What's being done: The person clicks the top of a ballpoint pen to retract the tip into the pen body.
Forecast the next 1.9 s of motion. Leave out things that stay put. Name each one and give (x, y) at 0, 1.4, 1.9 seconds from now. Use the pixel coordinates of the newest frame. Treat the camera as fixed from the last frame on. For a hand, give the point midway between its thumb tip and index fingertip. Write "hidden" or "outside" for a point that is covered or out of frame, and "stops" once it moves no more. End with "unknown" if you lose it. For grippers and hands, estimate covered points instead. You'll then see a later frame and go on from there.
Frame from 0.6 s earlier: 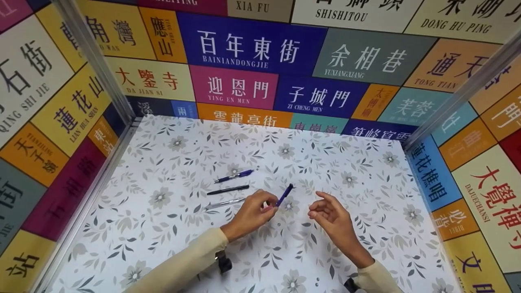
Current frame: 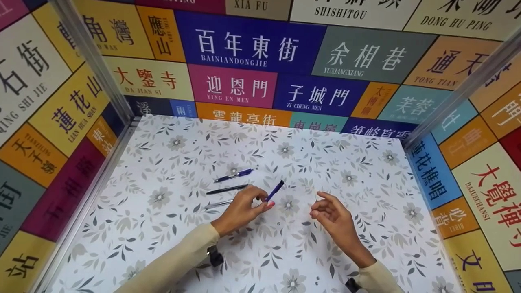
blue ballpoint pen: (274, 192) (243, 188) (241, 187)
left hand: (274, 198) (243, 191) (241, 189)

